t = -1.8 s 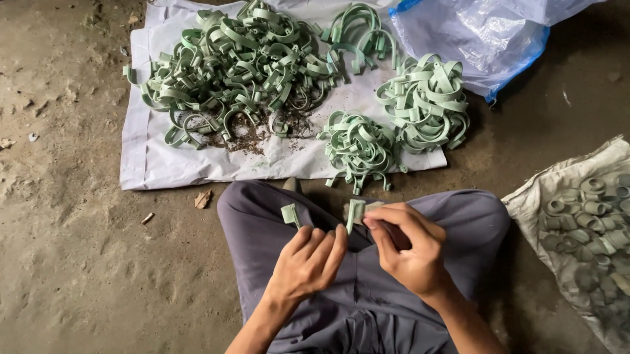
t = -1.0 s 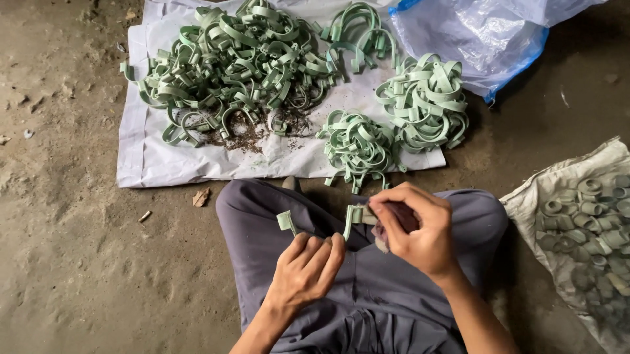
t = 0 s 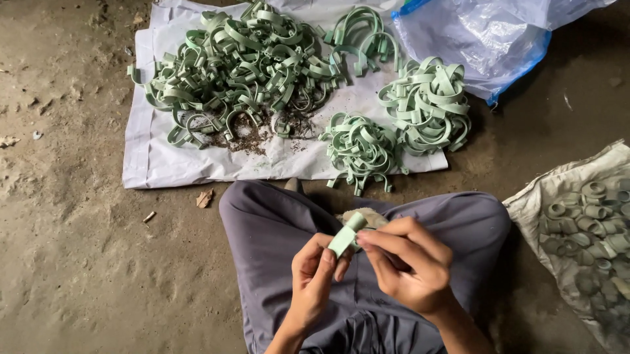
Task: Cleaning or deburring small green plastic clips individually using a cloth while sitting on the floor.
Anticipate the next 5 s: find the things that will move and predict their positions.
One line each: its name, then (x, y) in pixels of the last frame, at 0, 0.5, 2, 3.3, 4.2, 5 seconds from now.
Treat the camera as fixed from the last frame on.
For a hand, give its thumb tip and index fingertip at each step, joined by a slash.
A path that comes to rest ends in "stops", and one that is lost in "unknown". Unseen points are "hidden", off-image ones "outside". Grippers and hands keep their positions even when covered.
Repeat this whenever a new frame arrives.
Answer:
green plastic clip: (344, 239) (340, 235) (360, 230) (351, 242) (350, 197) (280, 178)
maroon and beige cloth: (386, 246) (385, 233) (394, 229) (384, 239) (397, 242) (382, 197)
left hand: (330, 251)/(343, 261) (328, 247)/(341, 256) (334, 247)/(355, 242) (337, 259)/(348, 269) (387, 256)/(357, 212) (322, 199)/(288, 212)
right hand: (366, 242)/(365, 232) (368, 227)/(364, 224) (373, 207)/(378, 217) (374, 236)/(376, 230) (428, 219)/(418, 204) (419, 190)/(430, 184)

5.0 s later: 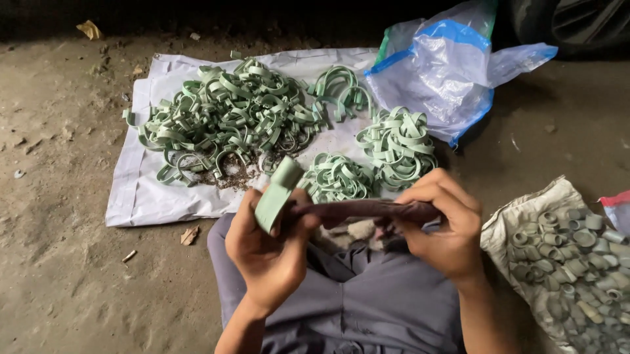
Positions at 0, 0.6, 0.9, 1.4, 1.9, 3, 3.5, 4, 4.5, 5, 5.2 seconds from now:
green plastic clip: (276, 197) (332, 229) (333, 233) (318, 215) (327, 212) (322, 204) (353, 223) (362, 249) (350, 219) (364, 223) (361, 222)
maroon and beige cloth: (359, 211) (386, 237) (390, 241) (370, 224) (372, 235) (418, 232) (409, 242) (396, 247) (386, 237) (371, 257) (378, 245)
left hand: (310, 214)/(282, 225) (367, 223)/(353, 211) (369, 230)/(354, 217) (362, 220)/(327, 226) (318, 227)/(331, 231) (317, 219)/(319, 220) (334, 229)/(340, 229) (354, 261)/(347, 230) (349, 247)/(352, 261) (349, 257)/(350, 261) (351, 256)/(356, 261)
right hand: (389, 206)/(397, 201) (415, 204)/(415, 222) (413, 205)/(416, 225) (371, 217)/(382, 206) (385, 217)/(384, 208) (460, 211)/(465, 214) (401, 237)/(410, 222) (375, 230)/(388, 237) (368, 221)/(376, 221) (353, 246)/(359, 240) (358, 229)/(362, 224)

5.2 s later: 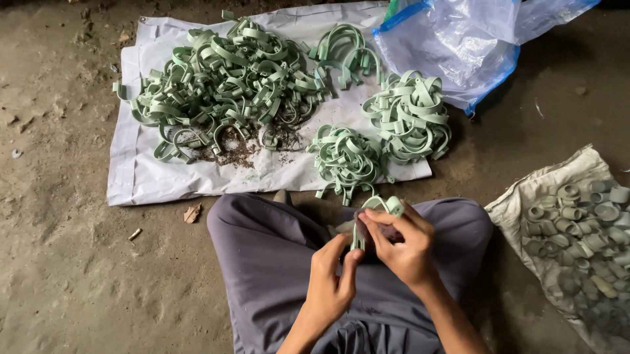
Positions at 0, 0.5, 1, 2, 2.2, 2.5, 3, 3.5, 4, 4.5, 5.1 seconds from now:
green plastic clip: (367, 209) (363, 220) (370, 220) (394, 231) (397, 235) (399, 238) (360, 245) (380, 203) (367, 141) (360, 152) (360, 152)
maroon and beige cloth: (386, 234) (379, 231) (409, 200) (419, 224) (423, 224) (427, 228) (402, 291) (395, 255) (364, 212) (344, 204) (341, 189)
left hand: (356, 247)/(361, 251) (358, 247)/(357, 264) (364, 243)/(367, 260) (395, 266)/(374, 247) (398, 270)/(378, 252) (392, 269)/(376, 254) (356, 216)/(363, 221) (346, 208)/(345, 200) (287, 201)/(296, 201) (332, 213)/(316, 187) (310, 190)/(304, 184)
right hand: (363, 216)/(369, 211) (367, 203)/(371, 202) (376, 194)/(379, 198) (389, 201)/(385, 192) (390, 203)/(385, 197) (394, 205)/(390, 199) (361, 299)/(378, 247) (375, 243)/(385, 218) (363, 149)/(372, 142) (350, 160)/(361, 153) (383, 198)/(387, 157)

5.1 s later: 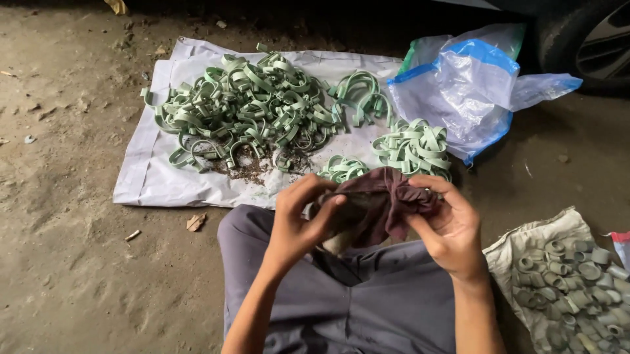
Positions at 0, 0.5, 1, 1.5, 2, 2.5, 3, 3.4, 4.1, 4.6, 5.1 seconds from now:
green plastic clip: hidden hidden hidden hidden hidden hidden hidden hidden hidden (309, 79) (390, 184)
maroon and beige cloth: (372, 203) (390, 204) (384, 193) (383, 223) (364, 213) (364, 208) (352, 199) (393, 211) (399, 220) (394, 205) (376, 223)
left hand: (348, 198)/(342, 193) (324, 190)/(337, 174) (373, 176)/(377, 181) (350, 171)/(358, 179) (363, 245)/(357, 177) (377, 201)/(373, 201) (294, 173)/(297, 158) (252, 154)/(250, 150) (281, 113)/(281, 119) (312, 98)/(308, 91) (380, 210)/(382, 188)
right hand: (405, 217)/(415, 181) (439, 220)/(454, 216) (397, 209)/(408, 182) (400, 195)/(406, 195) (382, 189)/(398, 207) (383, 212)/(388, 212) (376, 172)/(382, 156) (456, 171)/(454, 193) (452, 201)/(462, 212) (435, 178)/(439, 163) (398, 211)/(408, 202)

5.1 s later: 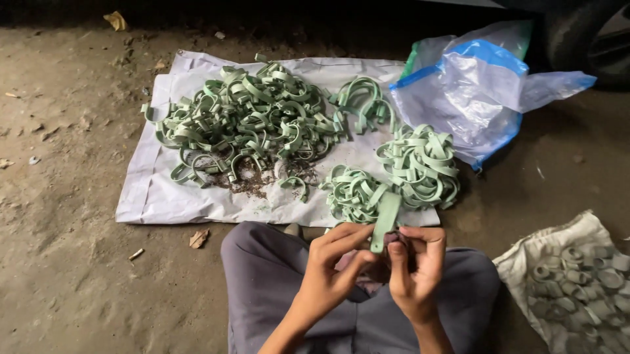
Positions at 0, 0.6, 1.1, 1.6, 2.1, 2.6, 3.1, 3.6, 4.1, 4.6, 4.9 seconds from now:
green plastic clip: (386, 220) (376, 237) (379, 267) (376, 256) (365, 254) (364, 256) (383, 276) (380, 284) (389, 297) (376, 306) (369, 284)
maroon and beige cloth: (374, 258) (381, 289) (392, 307) (384, 293) (376, 301) (379, 298) (387, 313) (393, 307) (390, 319) (377, 291) (381, 283)
left hand: (375, 253)/(377, 227) (370, 275)/(373, 266) (377, 292)/(377, 286) (346, 278)/(364, 277) (362, 273)/(362, 270) (346, 277)/(355, 281) (362, 298)/(372, 300) (369, 306)/(373, 303) (368, 300)/(374, 305) (364, 297)/(380, 312) (368, 308)/(375, 300)
right hand: (396, 245)/(406, 235) (378, 272)/(385, 260) (386, 259)/(385, 252) (390, 259)/(385, 252) (375, 271)/(370, 263) (378, 271)/(372, 263) (396, 273)/(392, 268) (399, 285)/(405, 280) (402, 288)/(405, 275) (389, 286)/(400, 285) (396, 270)/(406, 274)

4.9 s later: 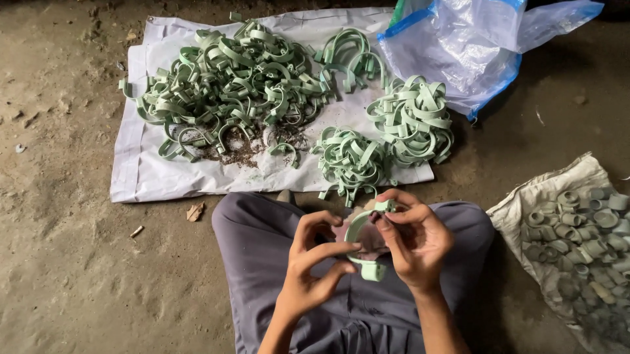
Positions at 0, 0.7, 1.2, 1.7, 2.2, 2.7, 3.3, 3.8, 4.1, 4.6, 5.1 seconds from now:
green plastic clip: (353, 236) (357, 221) (365, 204) (360, 211) (351, 218) (352, 205) (347, 206) (346, 206) (344, 207) (350, 207) (355, 209)
maroon and beige cloth: (366, 234) (366, 227) (372, 254) (371, 246) (365, 236) (374, 227) (391, 198) (391, 192) (389, 197) (391, 190) (372, 243)
left hand: (352, 260)/(359, 251) (354, 247)/(359, 256) (351, 242)/(354, 247) (352, 242)/(354, 250) (347, 240)/(344, 254) (349, 233)/(353, 241) (336, 225)/(337, 246) (338, 222)/(338, 243) (349, 226)/(341, 247) (344, 229)/(340, 251) (350, 239)/(347, 241)
right hand: (381, 221)/(392, 223) (372, 219)/(375, 218) (361, 234)/(360, 228) (366, 214)/(369, 205) (353, 228)/(354, 211) (353, 220)/(352, 212) (359, 213)/(355, 203) (361, 193)/(355, 190) (352, 211)/(346, 205) (391, 184)/(396, 186) (375, 215)/(376, 203)

